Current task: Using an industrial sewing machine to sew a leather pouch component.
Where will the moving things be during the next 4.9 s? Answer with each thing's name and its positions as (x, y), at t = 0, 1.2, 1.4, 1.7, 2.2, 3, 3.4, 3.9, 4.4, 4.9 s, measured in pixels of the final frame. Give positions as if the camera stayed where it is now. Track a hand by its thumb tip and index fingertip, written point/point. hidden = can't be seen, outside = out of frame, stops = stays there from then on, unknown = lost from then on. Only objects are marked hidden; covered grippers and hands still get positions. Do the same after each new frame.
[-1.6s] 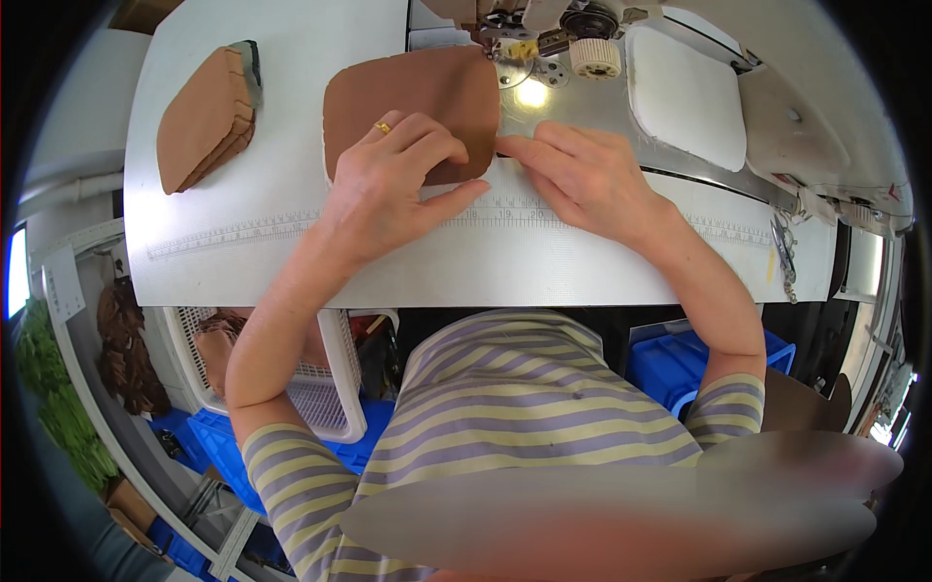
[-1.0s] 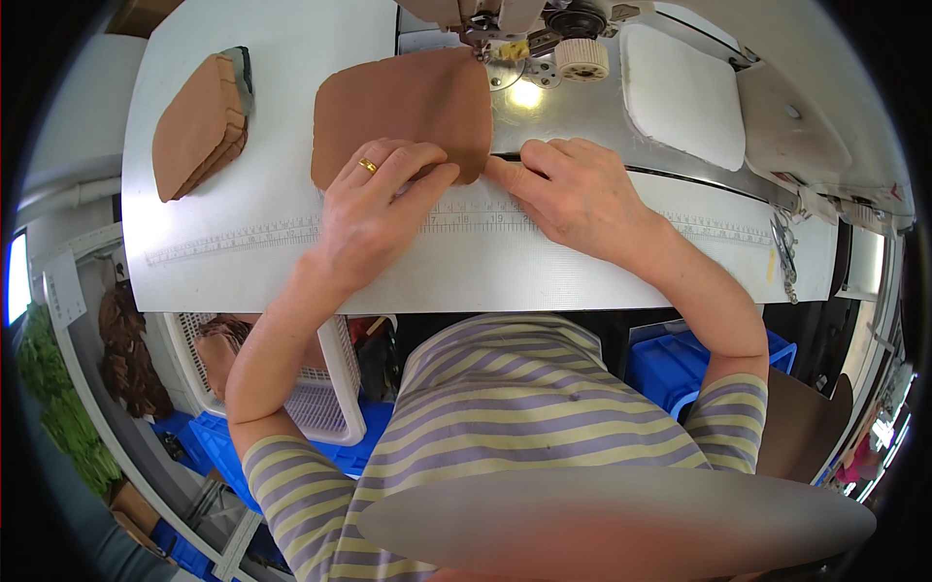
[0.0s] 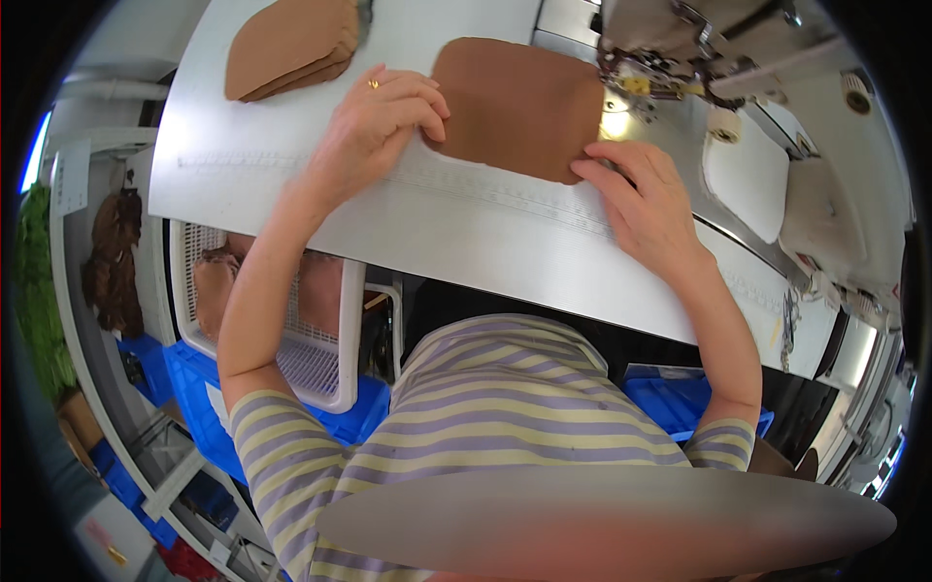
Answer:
brown leather pouch panel with white backing: (515, 109) (517, 107) (514, 104) (515, 105) (520, 70) (506, 62) (510, 96) (523, 106) stops
left hand: (409, 101)/(441, 97) (490, 179)/(550, 158) (506, 169)/(553, 150) (526, 179)/(563, 162) (530, 137)/(571, 122) (557, 117)/(589, 88) (565, 134)/(590, 99) (497, 171)/(522, 148) (500, 178)/(524, 170) (495, 183)/(528, 167)
right hand: (609, 191)/(584, 165) (623, 198)/(602, 174) (616, 201)/(592, 172) (625, 156)/(600, 125) (616, 154)/(592, 126) (631, 129)/(620, 110) (636, 131)/(627, 110) (641, 126)/(627, 107) (640, 125)/(628, 107) (626, 151)/(609, 132)

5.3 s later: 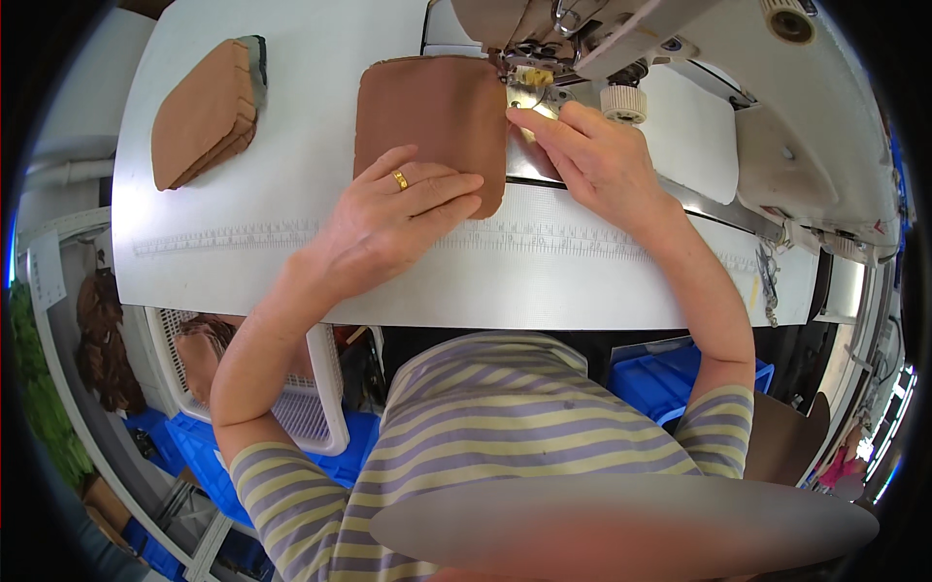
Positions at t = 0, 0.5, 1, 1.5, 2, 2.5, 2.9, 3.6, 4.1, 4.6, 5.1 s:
brown leather pouch panel with white backing: (431, 135) (432, 100) (420, 58) (405, 91) (411, 106) (413, 113) (414, 102) (416, 115) stops
left hand: (437, 220)/(469, 198) (441, 181)/(474, 156) (445, 134)/(488, 93) (476, 132)/(494, 89) (422, 171)/(452, 145) (437, 174)/(460, 150) (438, 151)/(444, 135) (436, 186)/(450, 159) (434, 181)/(450, 161) (422, 184)/(449, 168) (421, 188)/(457, 160)
right hand: (546, 140)/(516, 116) (542, 156)/(507, 134) (546, 127)/(524, 108) (549, 127)/(531, 105) (560, 120)/(537, 103) (552, 122)/(535, 107) (548, 125)/(534, 107) (536, 164)/(505, 153) (526, 183)/(492, 162) (536, 173)/(509, 151) (538, 169)/(507, 151)

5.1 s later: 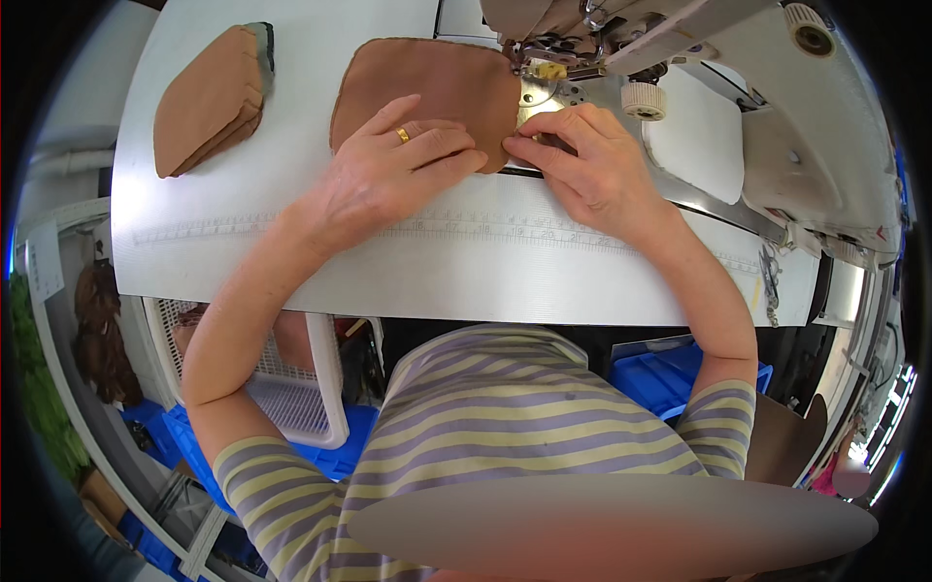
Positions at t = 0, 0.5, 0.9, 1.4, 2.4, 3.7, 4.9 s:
brown leather pouch panel with white backing: (427, 105) (427, 108) (430, 66) (427, 54) (426, 55) (451, 161) (461, 177)
metal thread snips: (769, 278) (769, 278) (769, 278) (769, 278) (769, 278) (735, 278) (564, 144)
left hand: (429, 179)/(467, 151) (440, 170)/(476, 152) (446, 125)/(487, 99) (456, 112)/(493, 84) (453, 100)/(488, 59) (450, 133)/(471, 129) (447, 140)/(476, 137)
right hand: (547, 163)/(517, 144) (552, 147)/(517, 124) (546, 134)/(520, 113) (575, 144)/(562, 116) (892, 261)/(883, 237) (738, 283)/(739, 270) (537, 163)/(550, 126)

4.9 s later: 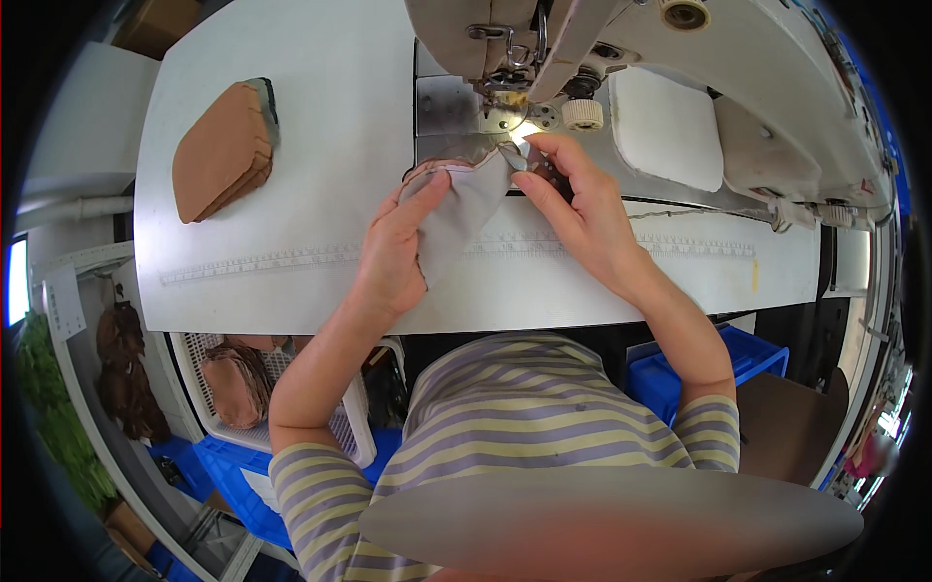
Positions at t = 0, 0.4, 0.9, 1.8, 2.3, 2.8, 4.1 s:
brown leather pouch panel with white backing: (453, 204) (456, 204) (420, 186) (424, 184) stops
metal thread snips: (536, 163) (554, 155) (591, 180) (550, 174) (550, 175) (550, 175) (593, 188)
left hand: (436, 173)/(462, 166) (440, 175)/(464, 167) (469, 213)/(486, 195) (483, 226)/(495, 205) stops
right hand: (518, 183)/(527, 147) (543, 167)/(543, 142) (568, 191)/(577, 160) (549, 189)/(546, 160) (548, 191)/(547, 160) (549, 192)/(549, 165) (587, 199)/(586, 170)

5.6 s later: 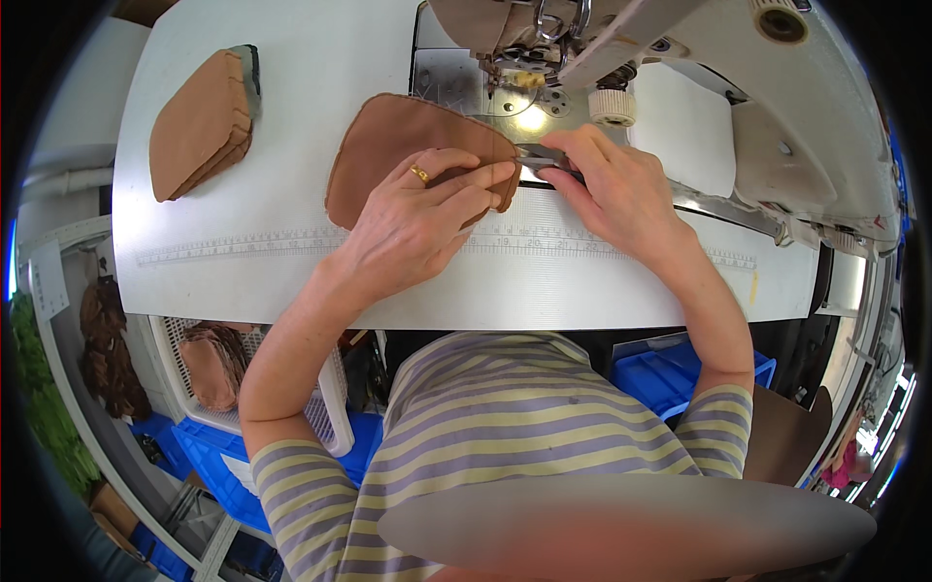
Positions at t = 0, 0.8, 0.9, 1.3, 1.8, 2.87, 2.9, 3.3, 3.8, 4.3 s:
brown leather pouch panel with white backing: (418, 162) (392, 162) (394, 164) (397, 169) (386, 161) (384, 169) (384, 169) (377, 145) (397, 85) (400, 77)
metal thread snips: (550, 160) (589, 169) (594, 171) (613, 176) stops
loose dark thread: hidden hidden hidden hidden hidden hidden hidden hidden (589, 190) (568, 214)
left hand: (475, 213)/(487, 196) (459, 202)/(464, 190) (461, 201)/(463, 190) (461, 205)/(467, 192) (446, 207)/(465, 185) (425, 226)/(457, 199) (424, 226)/(458, 199) (423, 203)/(460, 171) (435, 148)/(473, 116) (437, 147)/(476, 108)
right hand: (549, 179)/(552, 149) (527, 191)/(519, 179) (525, 188)/(521, 176) (513, 187)/(515, 183) (547, 235)/(537, 235) (557, 148)/(562, 127) (561, 148)/(569, 129) (527, 136)/(541, 123) (545, 155)/(553, 158) (557, 127)/(557, 122)

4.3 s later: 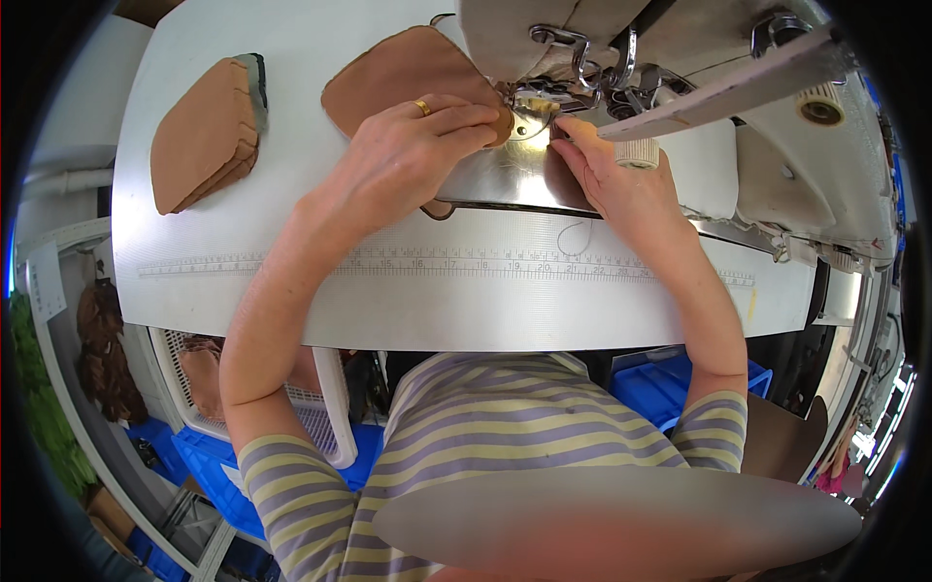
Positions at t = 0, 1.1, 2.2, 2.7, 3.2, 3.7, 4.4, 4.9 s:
metal thread snips: (616, 193) (616, 193) (616, 193) (616, 193) (592, 177) (555, 156) (554, 141) (687, 225)
loose dark thread: (575, 236) (573, 230) hidden hidden hidden (535, 242) (531, 246) (631, 348)
left hand: (447, 167)/(488, 129) (458, 142)/(500, 120) (449, 153)/(454, 149) (440, 185)/(445, 181) (445, 188)/(453, 183) (480, 207)/(487, 197) (486, 229)/(496, 220) (523, 357)/(554, 339)
right hand: (566, 149)/(566, 144) (555, 147)/(558, 144) (550, 206)/(564, 190) (574, 195)/(581, 190) (556, 188)/(553, 180) (543, 174)/(561, 148) (555, 160)/(569, 130) (728, 253)/(742, 230)

